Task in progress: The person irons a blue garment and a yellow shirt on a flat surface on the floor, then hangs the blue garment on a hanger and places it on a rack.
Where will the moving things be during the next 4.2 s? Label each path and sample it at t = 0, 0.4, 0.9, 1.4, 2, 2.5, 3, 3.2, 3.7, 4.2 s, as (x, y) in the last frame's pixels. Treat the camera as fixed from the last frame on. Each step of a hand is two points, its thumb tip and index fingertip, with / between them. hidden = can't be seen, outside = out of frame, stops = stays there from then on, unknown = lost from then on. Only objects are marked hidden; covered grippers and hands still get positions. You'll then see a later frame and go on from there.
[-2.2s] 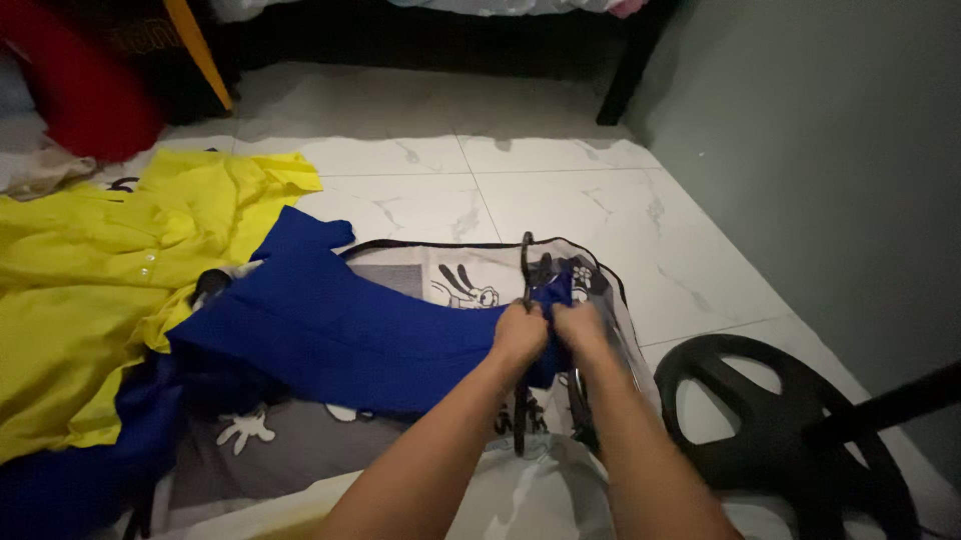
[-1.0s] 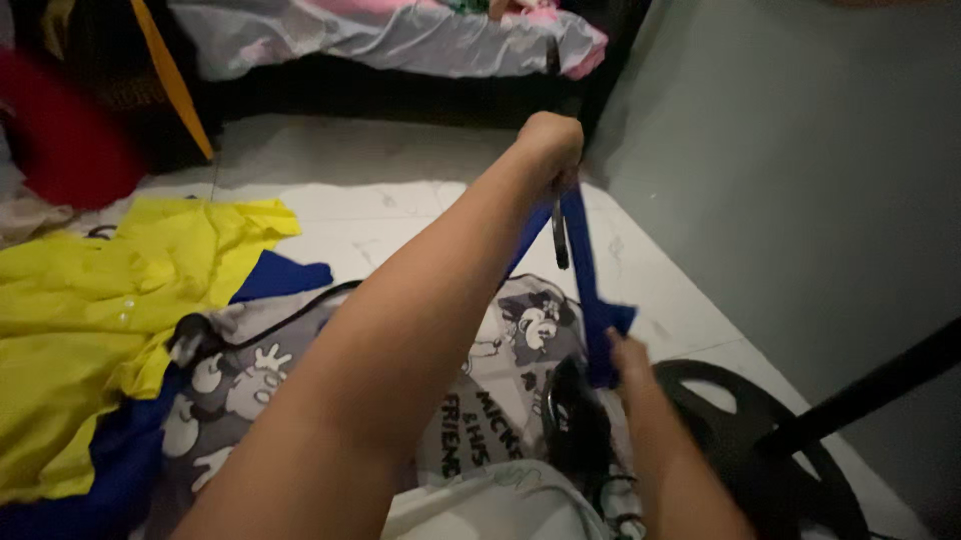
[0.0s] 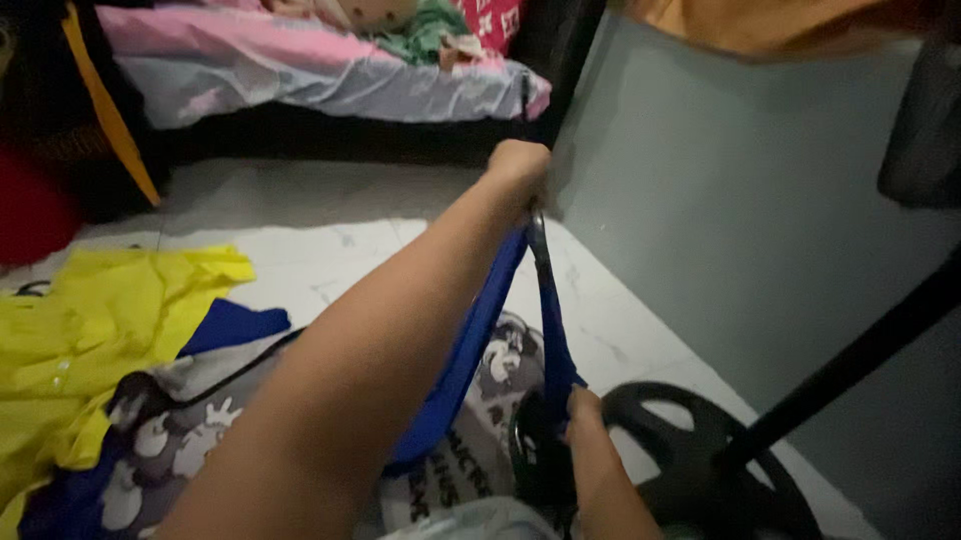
blue trousers: (483, 322) (496, 272) (483, 346) (464, 361) (449, 294) (471, 384) (477, 370) (438, 307) (469, 353) (458, 354)
black plastic hanger: (536, 210) (530, 196) (543, 206) (533, 198) (536, 274) (522, 258) (523, 252) (513, 256) (528, 243) (516, 227)
left hand: (525, 208)/(520, 202) (543, 189)/(531, 192) (531, 193)/(535, 196) (541, 214)/(535, 228) (540, 232)/(501, 236) (495, 293)/(473, 262) (468, 310)/(468, 295) (502, 303)/(500, 290) (436, 271)/(420, 258) (481, 216)/(449, 222)
right hand: (575, 383)/(572, 397) (578, 423)/(588, 443) (522, 404)/(528, 406) (560, 229)/(561, 227) (548, 266)/(521, 275) (525, 296)/(513, 291) (522, 294)/(516, 289) (512, 299)/(507, 294) (549, 296)/(539, 286) (522, 259)/(511, 255)

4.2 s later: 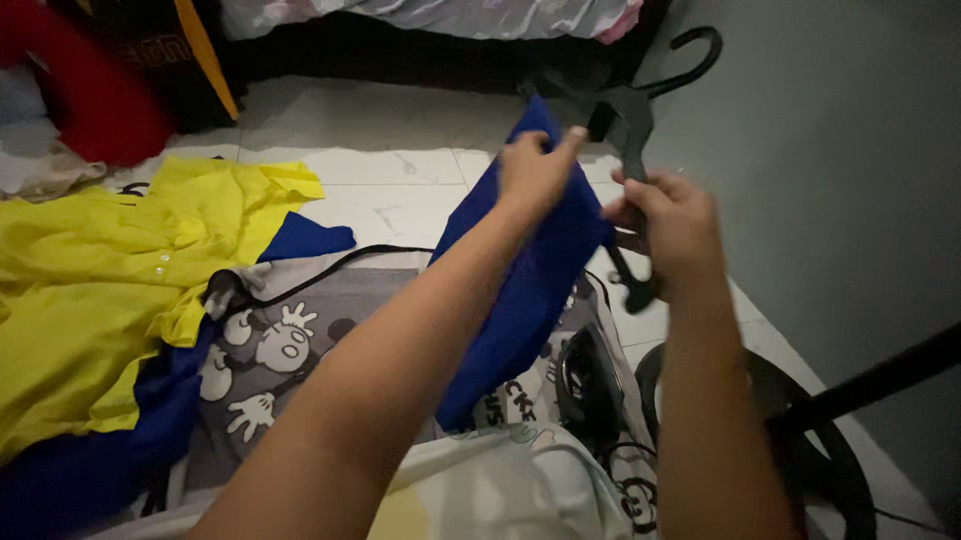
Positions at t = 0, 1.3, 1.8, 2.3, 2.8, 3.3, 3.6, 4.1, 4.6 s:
blue trousers: (538, 278) (486, 326) (491, 328) (502, 238) (500, 235) (469, 264) (481, 289) (471, 248) (491, 249)
black plastic hanger: (631, 143) (525, 175) (492, 177) (446, 227) (414, 215) (441, 127) (485, 127) (548, 138) (557, 145)
left hand: (582, 130)/(541, 136) (546, 173)/(563, 152) (513, 221)/(522, 200) (470, 234)/(474, 212) (427, 219)/(435, 202) (461, 140)/(463, 114) (527, 149)/(511, 136) (543, 272)/(517, 203) (547, 316)/(526, 283)
right hand: (632, 180)/(617, 175) (544, 291)/(537, 292) (543, 260)/(533, 255) (535, 196)/(570, 156) (624, 221)/(635, 193) (543, 277)/(536, 294) (507, 236)/(498, 212) (563, 202)/(554, 206) (569, 213)/(563, 214)

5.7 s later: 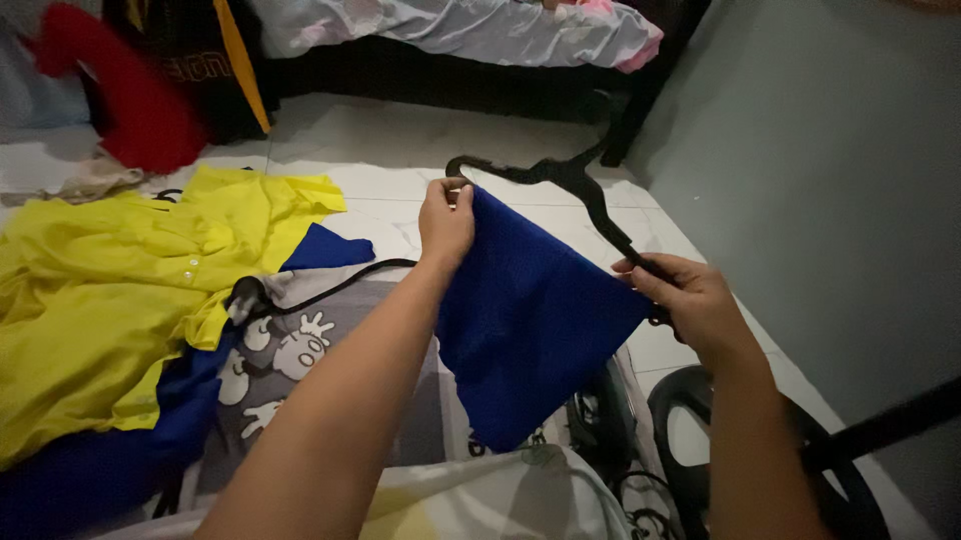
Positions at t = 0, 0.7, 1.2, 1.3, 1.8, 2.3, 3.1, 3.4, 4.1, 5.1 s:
blue trousers: (526, 307) (520, 301) (535, 276) (552, 269) (880, 399) outside hidden hidden hidden hidden
black plastic hanger: (571, 180) (580, 167) (629, 136) (674, 131) outside hidden hidden hidden hidden hidden
left hand: (467, 187)/(460, 187) (476, 161)/(467, 171) (493, 157)/(466, 147) (522, 173)/(485, 146) (868, 256)/(823, 177) outside unknown
right hand: (636, 274)/(625, 272) (634, 268)/(623, 259) (673, 248)/(657, 248) (715, 249)/(691, 247) outside unknown

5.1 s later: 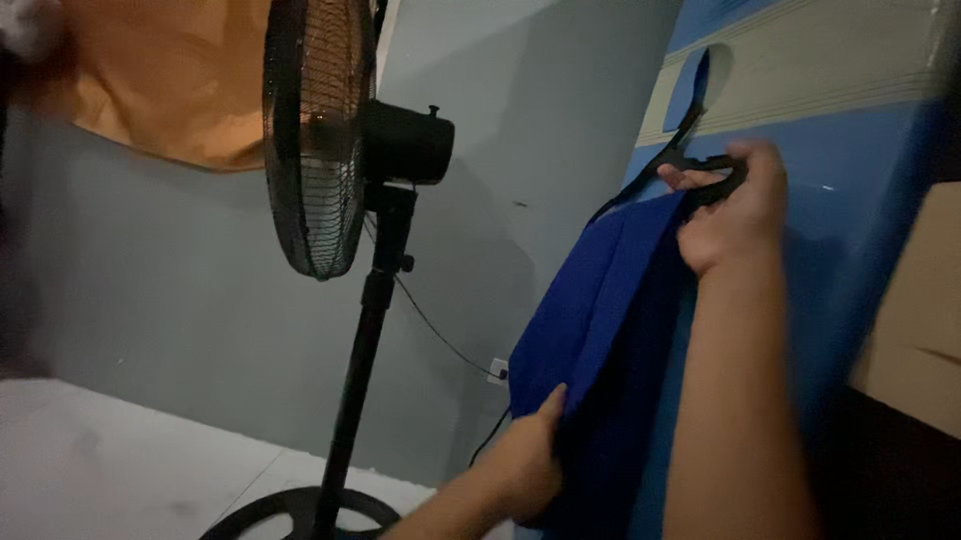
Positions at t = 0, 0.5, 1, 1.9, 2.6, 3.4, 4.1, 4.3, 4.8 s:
blue trousers: (608, 330) (583, 348) (556, 328) (464, 471) hidden hidden hidden hidden hidden
black plastic hanger: (668, 162) (658, 155) (627, 155) hidden hidden hidden hidden hidden hidden
left hand: (542, 461)/(558, 387) (525, 422)/(534, 395) (482, 431)/(497, 403) outside outside unknown
right hand: (742, 139)/(723, 157) (743, 160)/(716, 172) (655, 226)/(656, 219) outside/(275, 492) outside unknown

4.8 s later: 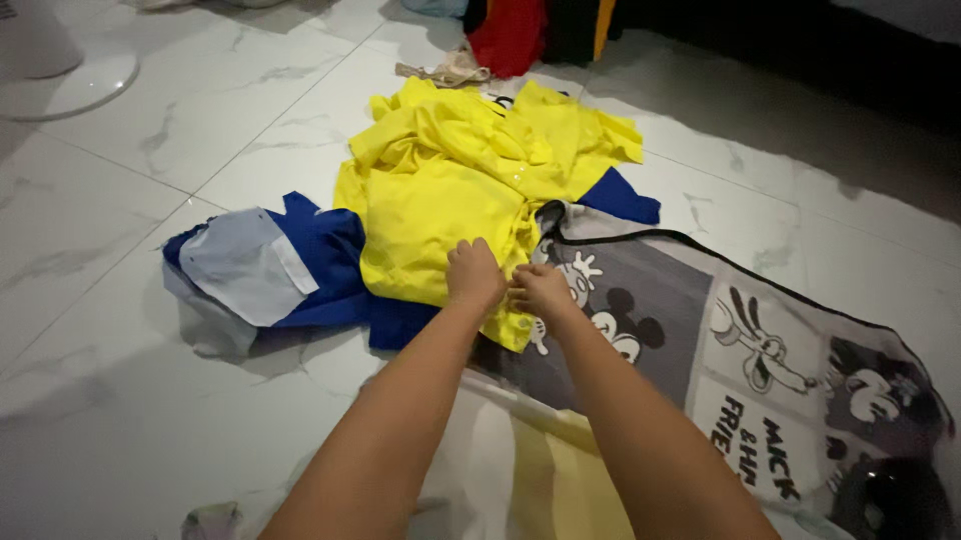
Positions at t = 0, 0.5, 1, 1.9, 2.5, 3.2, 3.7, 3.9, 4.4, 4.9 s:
yellow button-up shirt: (548, 147) (548, 147) (548, 147) (556, 158) (611, 322) (621, 402) (627, 407) (651, 429) (655, 398) (674, 375)
yellow button-up shirt: (435, 218) (437, 219) (437, 212) (450, 203) stops
left hand: (503, 273)/(485, 258) (463, 288)/(463, 277) (491, 207)/(483, 189) (579, 235)/(591, 213) (545, 279)/(565, 289) (635, 398)/(634, 404) (634, 371)/(636, 331) (655, 384)/(655, 354) (603, 302)/(625, 283) (577, 244)/(601, 224)
right hand: (518, 274)/(514, 270) (496, 247)/(502, 240) (506, 221)/(507, 212) (607, 179)/(578, 184) (651, 403)/(620, 376) (616, 352)/(625, 340) (638, 363)/(631, 362) (656, 385)/(653, 353) (759, 330)/(758, 330) (834, 390)/(821, 386)

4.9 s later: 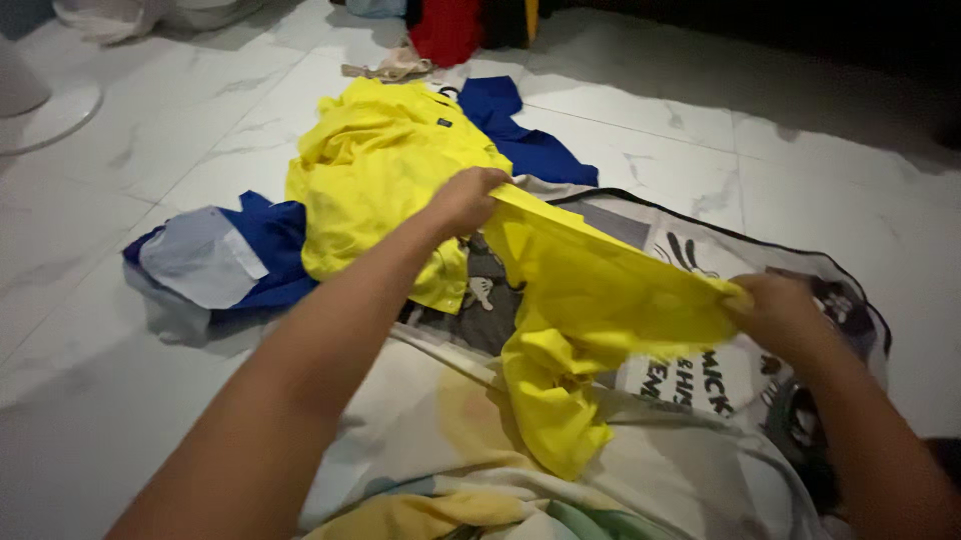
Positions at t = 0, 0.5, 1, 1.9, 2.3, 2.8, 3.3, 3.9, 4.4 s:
yellow button-up shirt: (586, 307) (606, 321) (628, 275) (661, 245) (657, 249) stops
black clothes iron: (803, 428) (803, 428) (803, 428) (803, 428) (803, 428) (803, 428) (803, 428) (803, 428) (827, 389)
left hand: (488, 203)/(509, 183) (525, 231)/(516, 227) (578, 178)/(578, 175) (525, 294)/(542, 271) (549, 332)/(538, 300) (611, 327)/(609, 303) (574, 308)/(558, 271) (544, 301)/(511, 286) (537, 293)/(513, 292)
right hand: (723, 300)/(718, 301) (791, 310)/(776, 324) (809, 229)/(798, 229) (719, 375)/(716, 378) (699, 394)/(700, 391) (603, 335)/(617, 308) (653, 338)/(704, 336) (759, 375)/(789, 360) (790, 405)/(816, 393)

